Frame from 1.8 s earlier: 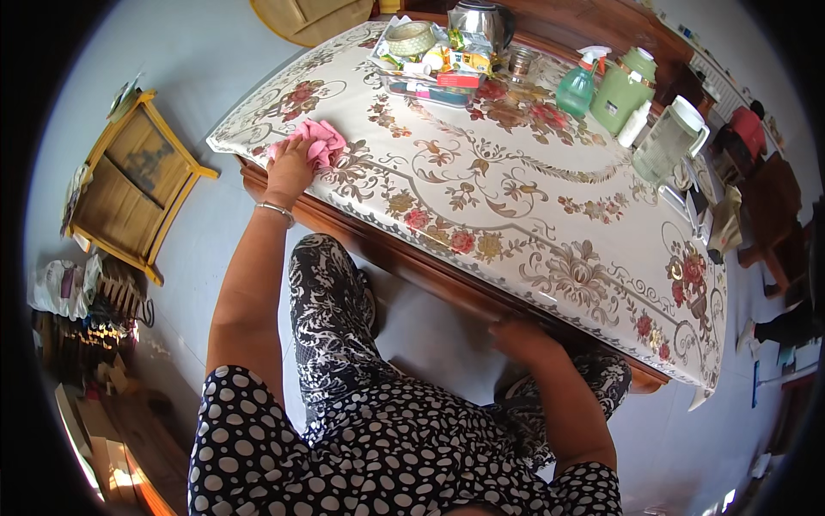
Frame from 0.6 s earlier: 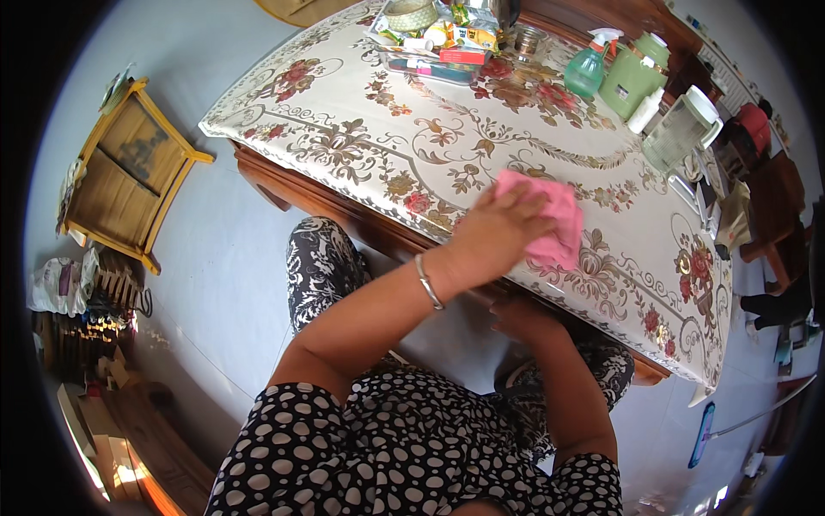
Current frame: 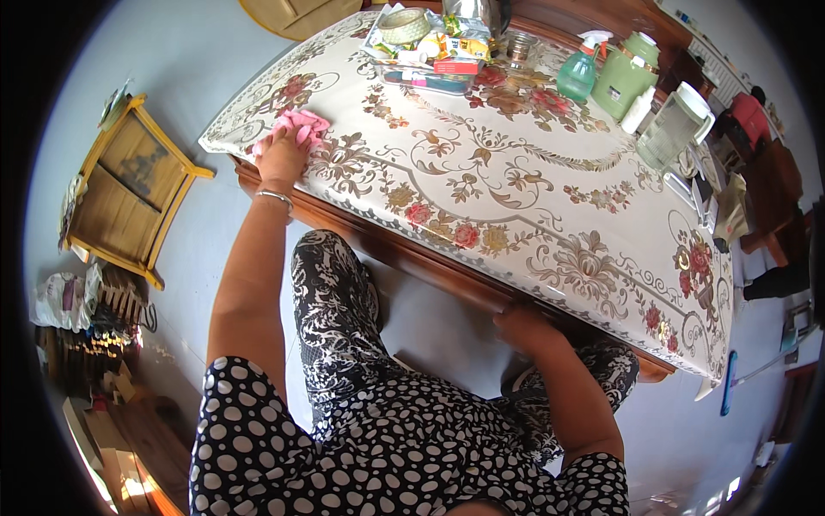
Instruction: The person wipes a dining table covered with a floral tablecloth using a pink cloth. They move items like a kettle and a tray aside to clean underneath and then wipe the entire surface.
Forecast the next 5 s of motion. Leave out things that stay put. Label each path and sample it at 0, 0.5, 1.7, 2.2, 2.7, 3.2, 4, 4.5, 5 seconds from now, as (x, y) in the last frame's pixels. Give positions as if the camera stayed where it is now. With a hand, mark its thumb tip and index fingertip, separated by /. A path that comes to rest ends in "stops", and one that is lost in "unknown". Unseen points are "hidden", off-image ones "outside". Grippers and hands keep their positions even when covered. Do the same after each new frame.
pink cloth: (295, 130) (483, 143) (374, 133) (373, 136) stops
clear plastic tray of household items: (425, 53) (425, 53) (425, 53) (425, 53) (443, 48) (432, 46) (437, 55) stops
left hand: (306, 145)/(296, 130) (493, 174)/(492, 139) (381, 158)/(379, 131) (385, 160)/(380, 129) (389, 159)/(383, 130) (386, 160)/(378, 131) (375, 164)/(375, 133) (368, 164)/(373, 132) (368, 163)/(371, 132)
right hand: (502, 338)/(505, 326) (491, 332)/(491, 331) (470, 354)/(464, 339) (432, 107)/(430, 106) (451, 71)/(443, 80) (407, 79)/(408, 85) (500, 80)/(500, 87) (488, 67)/(489, 77) (490, 75)/(490, 85)

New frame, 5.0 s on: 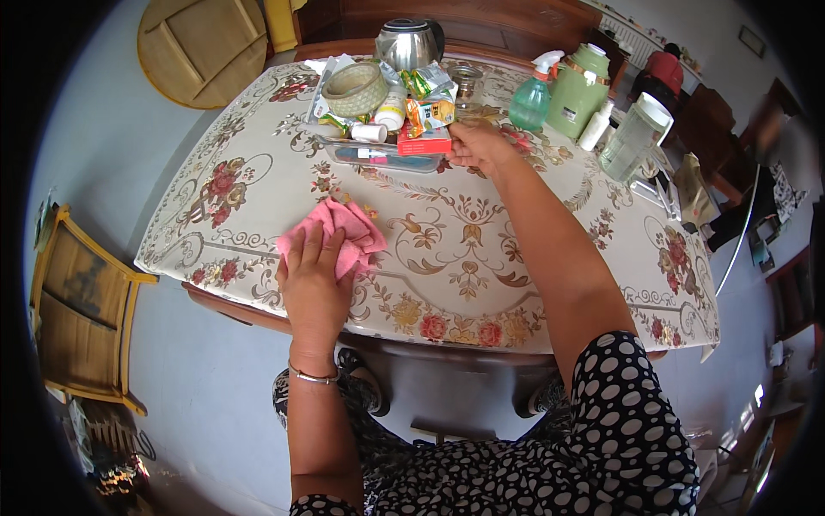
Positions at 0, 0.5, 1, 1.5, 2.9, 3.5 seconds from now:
pink cloth: (336, 237) (338, 237) (335, 235) (339, 228) (339, 256) (338, 243)
clear plastic tray of household items: (384, 119) (496, 150) (578, 173) stops
left hand: (343, 268)/(337, 231) (349, 263)/(340, 230) (347, 259)/(338, 228) (353, 249)/(341, 221) (357, 284)/(354, 259) (354, 324)/(359, 267)
right hand: (444, 126)/(445, 136) (557, 162)/(551, 167) (626, 196)/(616, 199) (646, 303)/(643, 311) (396, 378)/(403, 380) (378, 428)/(382, 429)

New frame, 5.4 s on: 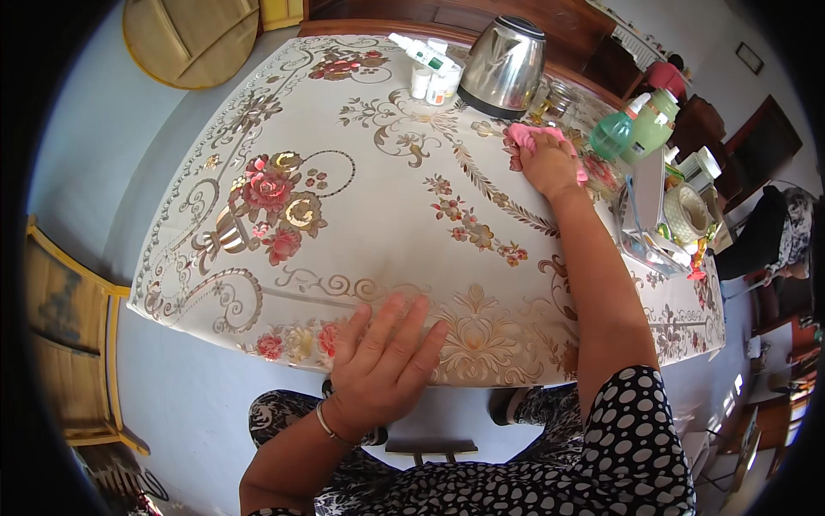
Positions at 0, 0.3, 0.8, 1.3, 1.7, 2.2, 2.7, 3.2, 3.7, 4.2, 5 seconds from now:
pink cloth: (541, 146) (473, 126) (328, 129) (538, 150) (587, 215) (580, 324) (478, 162) (464, 119) (332, 256) (442, 300) (602, 272)
left hand: (426, 350)/(435, 328) (441, 357)/(449, 333) (430, 349)/(440, 324) (428, 345)/(436, 316) (426, 340)/(435, 313) (449, 395)/(477, 370) (461, 409)/(491, 384) (455, 433)/(490, 413) (457, 426)/(471, 409) (445, 399)/(452, 387) (454, 448)/(457, 443)
right hand: (525, 149)/(536, 134) (438, 137)/(448, 118) (307, 167)/(311, 133) (524, 166)/(533, 145) (574, 236)/(582, 208) (564, 352)/(571, 314) (466, 191)/(469, 158) (453, 138)/(457, 116) (335, 299)/(314, 260) (435, 340)/(426, 300) (589, 292)/(598, 262)

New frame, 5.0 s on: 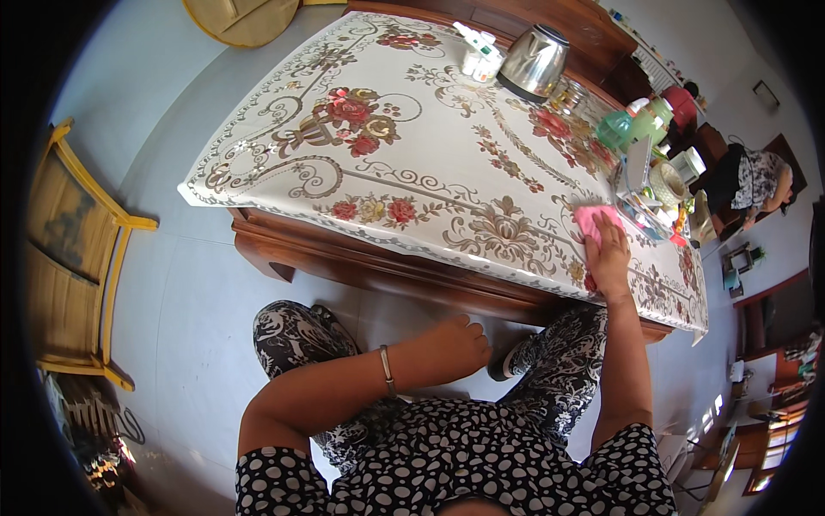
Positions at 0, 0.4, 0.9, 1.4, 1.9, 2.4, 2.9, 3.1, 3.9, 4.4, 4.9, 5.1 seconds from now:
pink cloth: (598, 224) (403, 132) (231, 147) (479, 114) (578, 158) (433, 83) (279, 83) (349, 60) (539, 123) (462, 86) (308, 66) (252, 106)
left hand: (471, 357)/(474, 353) (463, 348)/(463, 345) (470, 311)/(478, 300) (447, 321)/(449, 306) (449, 339)/(447, 333) (448, 357)/(450, 350) (456, 345)/(453, 341) (447, 346)/(454, 335) (449, 334)/(454, 315) (446, 352)/(460, 331) (447, 347)/(452, 330) (440, 345)/(443, 333)
right hand: (587, 239)/(595, 217) (391, 161)/(390, 129) (224, 176)/(216, 153) (471, 132)/(476, 111) (565, 165)/(574, 151) (415, 92)/(425, 76) (272, 103)/(268, 83) (340, 76)/(341, 60) (526, 131)/(534, 116) (448, 96)/(461, 82) (295, 81)/(302, 65) (238, 129)/(238, 105)

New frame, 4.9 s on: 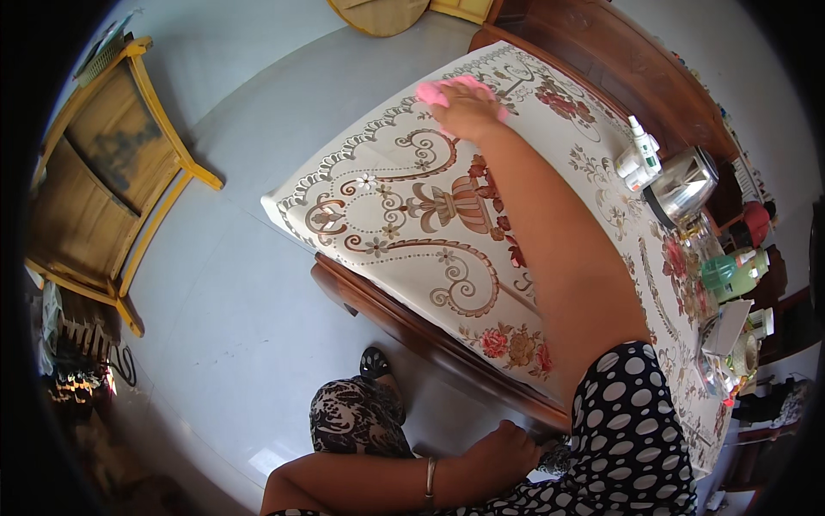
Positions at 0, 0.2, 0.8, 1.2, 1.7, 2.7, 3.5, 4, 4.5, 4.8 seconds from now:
pink cloth: (456, 94) (380, 119) (626, 210) (683, 288) (520, 162) (662, 267) (582, 218) (327, 162) (581, 207) (666, 333)
left hand: (516, 465)/(526, 450) (508, 458)/(515, 448) (519, 433)/(529, 415) (511, 434)/(514, 425) (513, 452)/(511, 449) (501, 437)/(510, 420) (506, 456)/(512, 449) (543, 434)/(559, 409) (494, 426)/(501, 409) (490, 433)/(496, 417)
right hand: (438, 106)/(447, 87) (356, 143)/(361, 109) (615, 226)/(626, 205) (665, 291)/(678, 278) (502, 181)/(515, 150) (648, 278)/(658, 260) (568, 243)/(579, 211) (304, 199)/(302, 161) (565, 232)/(576, 203) (654, 351)/(668, 329)

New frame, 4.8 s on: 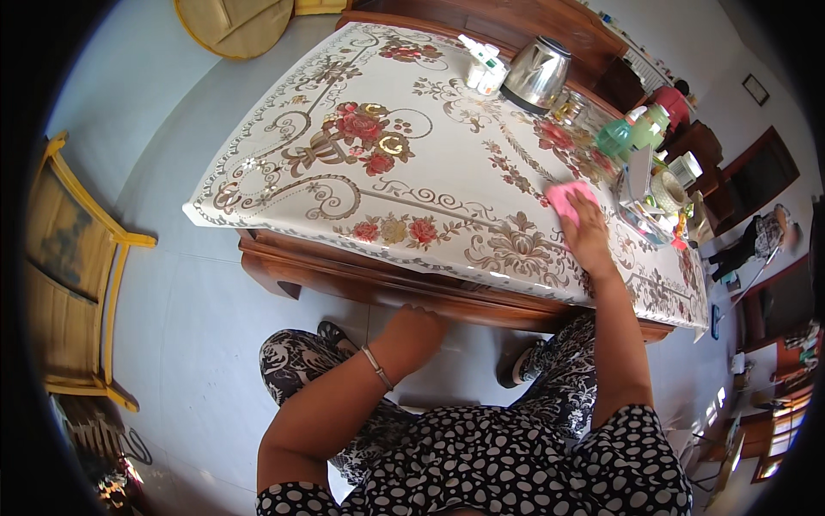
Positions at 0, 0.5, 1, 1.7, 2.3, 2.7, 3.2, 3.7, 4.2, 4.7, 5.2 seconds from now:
pink cloth: (570, 200) (525, 210) (265, 162) (420, 136) (600, 218) (439, 129) (235, 150) (476, 113) (605, 223) (569, 192) (530, 127)
left hand: (437, 346)/(435, 329) (451, 363)/(453, 353) (448, 346)/(449, 336) (442, 329)/(439, 318) (446, 360)/(446, 352) (449, 360)/(450, 353) (457, 332)/(460, 320) (446, 338)/(443, 323) (436, 349)/(435, 327) (437, 368)/(442, 348) (443, 369)/(447, 354)
right hand: (566, 220)/(572, 197) (522, 236)/(522, 203) (258, 200)/(243, 171) (420, 165)/(419, 135) (592, 232)/(597, 211) (440, 152)/(439, 125) (234, 180)/(223, 155) (469, 129)/(475, 110) (598, 239)/(604, 216) (562, 215)/(566, 189) (509, 129)/(521, 118)

